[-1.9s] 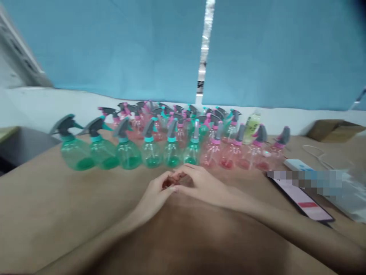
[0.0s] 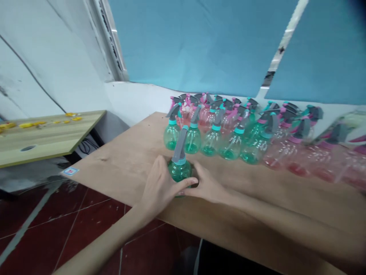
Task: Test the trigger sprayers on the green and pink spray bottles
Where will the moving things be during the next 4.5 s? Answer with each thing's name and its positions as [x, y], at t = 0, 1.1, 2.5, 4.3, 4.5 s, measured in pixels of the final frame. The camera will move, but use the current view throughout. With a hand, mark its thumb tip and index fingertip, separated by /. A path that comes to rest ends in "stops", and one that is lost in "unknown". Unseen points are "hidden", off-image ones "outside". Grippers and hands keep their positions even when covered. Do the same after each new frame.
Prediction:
green spray bottle with grey trigger head: [180, 170] [294, 175] [298, 172] [294, 173] [295, 172]
left hand: [198, 180]/[179, 165] [305, 157]/[306, 145] [300, 160]/[299, 159] [296, 159]/[302, 154] [300, 160]/[309, 149]
right hand: [179, 195]/[182, 159] [294, 196]/[275, 164] [284, 187]/[271, 174] [287, 187]/[274, 174] [287, 187]/[274, 174]

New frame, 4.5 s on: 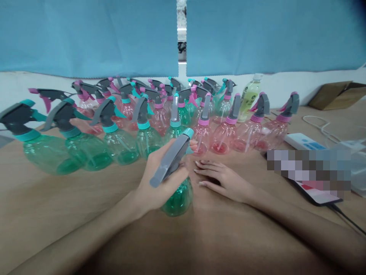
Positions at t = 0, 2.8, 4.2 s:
left hand: [187, 167]/[196, 149] [186, 167]/[189, 163] [187, 175]/[197, 143]

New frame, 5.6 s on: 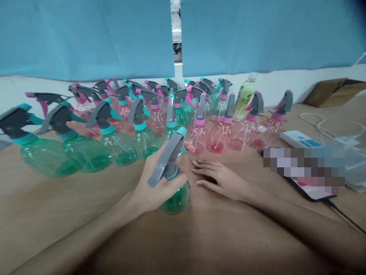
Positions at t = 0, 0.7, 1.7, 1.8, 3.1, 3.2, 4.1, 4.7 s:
left hand: [182, 172]/[191, 147] [183, 168]/[187, 155] [185, 168]/[193, 147] [185, 169]/[192, 149] [184, 170]/[190, 147] [183, 169]/[190, 147] [184, 170]/[184, 160] [185, 170]/[191, 150]

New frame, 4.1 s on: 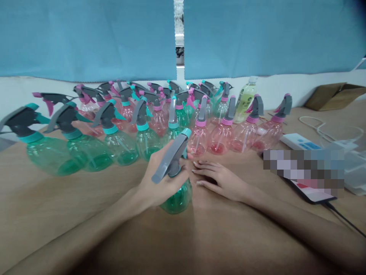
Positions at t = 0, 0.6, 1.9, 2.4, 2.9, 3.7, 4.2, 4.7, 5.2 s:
green spray bottle with grey trigger head: [175, 189] [176, 187] [176, 187] [176, 189] [175, 191] [110, 211] [55, 189] [16, 173] [25, 168]
left hand: [185, 169]/[186, 160] [186, 170]/[192, 150] [190, 165]/[190, 144] [189, 166]/[188, 158] [189, 170]/[194, 152] [108, 194]/[107, 161] unknown
right hand: [199, 185]/[192, 172] [199, 185]/[192, 173] [199, 185]/[191, 172] [199, 185]/[192, 173] [199, 184]/[192, 173] [137, 206]/[136, 191] [9, 188]/[39, 157] [12, 176]/[47, 142] [16, 172]/[49, 142]

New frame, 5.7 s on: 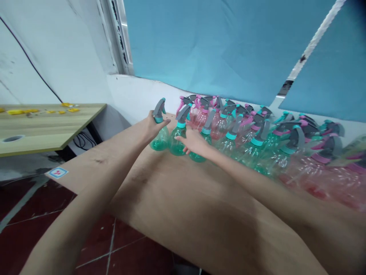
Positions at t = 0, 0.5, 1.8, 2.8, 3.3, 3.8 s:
green spray bottle with grey trigger head: [179, 138] [177, 145] [310, 205] [319, 206] [321, 206] [324, 206]
left hand: [172, 120]/[163, 116] [154, 134]/[147, 128] [331, 183]/[345, 176] [340, 186]/[337, 187] [351, 186]/[343, 185] [350, 186]/[346, 185]
right hand: [174, 137]/[183, 125] [173, 144]/[180, 130] [310, 210]/[297, 194] [304, 208]/[288, 187] stops

